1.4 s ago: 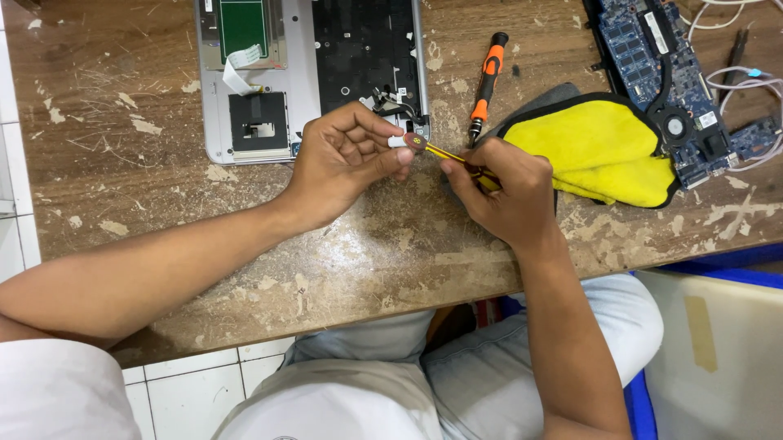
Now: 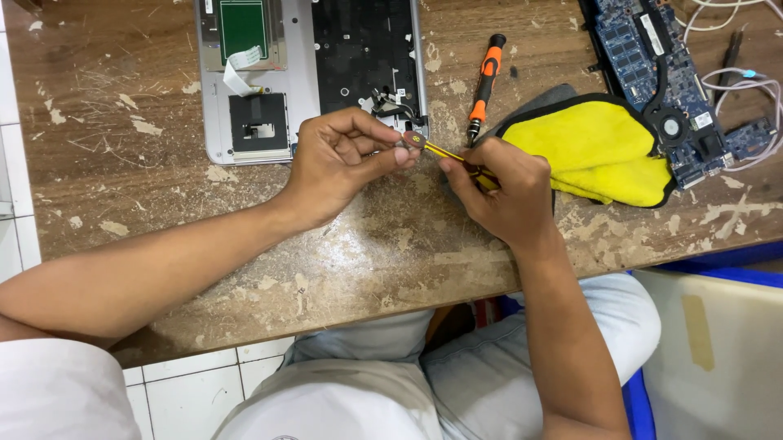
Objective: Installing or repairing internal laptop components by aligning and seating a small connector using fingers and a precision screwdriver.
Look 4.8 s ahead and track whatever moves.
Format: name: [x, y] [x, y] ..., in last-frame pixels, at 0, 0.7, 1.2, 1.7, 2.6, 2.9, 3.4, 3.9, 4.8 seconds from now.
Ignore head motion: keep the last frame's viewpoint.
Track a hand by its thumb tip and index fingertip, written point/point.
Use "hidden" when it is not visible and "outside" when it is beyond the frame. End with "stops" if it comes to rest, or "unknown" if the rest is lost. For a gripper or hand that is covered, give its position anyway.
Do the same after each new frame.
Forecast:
small brown connector with white tab: [411, 142] [413, 141] [412, 146] [411, 147] [409, 145] [407, 144] [410, 145] [413, 150] [403, 158]
left hand: [404, 155]/[401, 138] [403, 158]/[396, 149] [405, 162]/[395, 153] [405, 160]/[395, 129] [409, 159]/[409, 126] [400, 147]/[396, 126] [404, 155]/[392, 138] [409, 168]/[401, 152] [408, 173]/[390, 147]
right hand: [445, 161]/[465, 163] [446, 159]/[465, 164] [446, 163]/[464, 169] [446, 165]/[464, 169] [444, 164]/[466, 170] [444, 165]/[466, 171] [444, 166]/[465, 172] [445, 166]/[464, 172] [435, 173]/[457, 176]

